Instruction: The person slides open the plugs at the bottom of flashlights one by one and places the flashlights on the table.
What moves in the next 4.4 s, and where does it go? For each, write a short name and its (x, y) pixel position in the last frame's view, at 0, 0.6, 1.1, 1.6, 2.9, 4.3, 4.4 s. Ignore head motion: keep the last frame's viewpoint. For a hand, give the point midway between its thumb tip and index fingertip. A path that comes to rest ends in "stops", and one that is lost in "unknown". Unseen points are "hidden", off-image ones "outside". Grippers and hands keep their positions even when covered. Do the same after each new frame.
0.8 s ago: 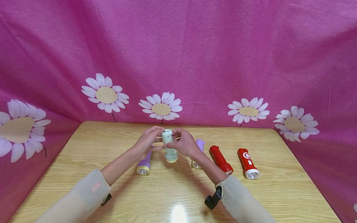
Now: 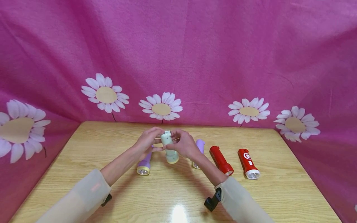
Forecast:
pale green flashlight: (170, 147) (169, 147) (170, 148) (169, 147) (169, 148) (169, 154) (169, 155)
left hand: (167, 131) (168, 131) (169, 131) (168, 131) (171, 135) (172, 141) (171, 142)

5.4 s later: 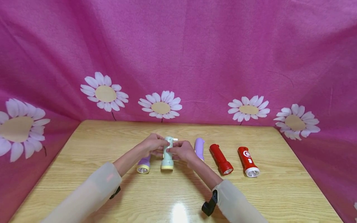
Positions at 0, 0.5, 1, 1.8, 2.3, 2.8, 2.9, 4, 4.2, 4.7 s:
right hand: (171, 146) (171, 147) (171, 148) (172, 148) (172, 148) (172, 148) (172, 148) (194, 133) (198, 134) (204, 136)

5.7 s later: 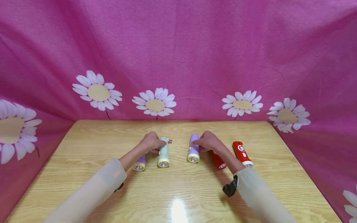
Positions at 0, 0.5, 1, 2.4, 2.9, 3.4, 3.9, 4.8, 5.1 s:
purple flashlight: (194, 148) (194, 148) (193, 148) (192, 145) (192, 144) (190, 142) (186, 141) (182, 141) (182, 141)
left hand: (166, 143) (166, 143) (166, 143) (166, 143) (164, 135) (171, 129) (178, 128) (182, 128) (182, 128)
right hand: (196, 144) (195, 146) (194, 144) (193, 141) (193, 138) (191, 137) (187, 136) (184, 135) (183, 135)

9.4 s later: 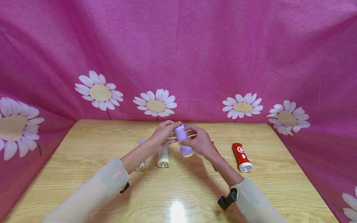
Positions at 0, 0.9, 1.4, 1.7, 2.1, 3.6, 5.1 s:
purple flashlight: (184, 141) (185, 142) (185, 143) (187, 144) (186, 144) (187, 148) (188, 151)
left hand: (182, 124) (186, 130) (187, 131) (187, 130) (188, 134) (188, 140) (189, 144)
right hand: (184, 136) (186, 136) (186, 137) (188, 137) (188, 138) (190, 142) (191, 145)

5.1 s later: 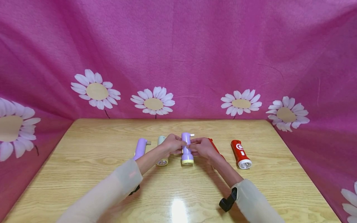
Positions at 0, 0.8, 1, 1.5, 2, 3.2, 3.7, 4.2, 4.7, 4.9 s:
right hand: (190, 143) (190, 143) (190, 143) (190, 143) (190, 144) (191, 144) (191, 144) (196, 135) (205, 130) (208, 130)

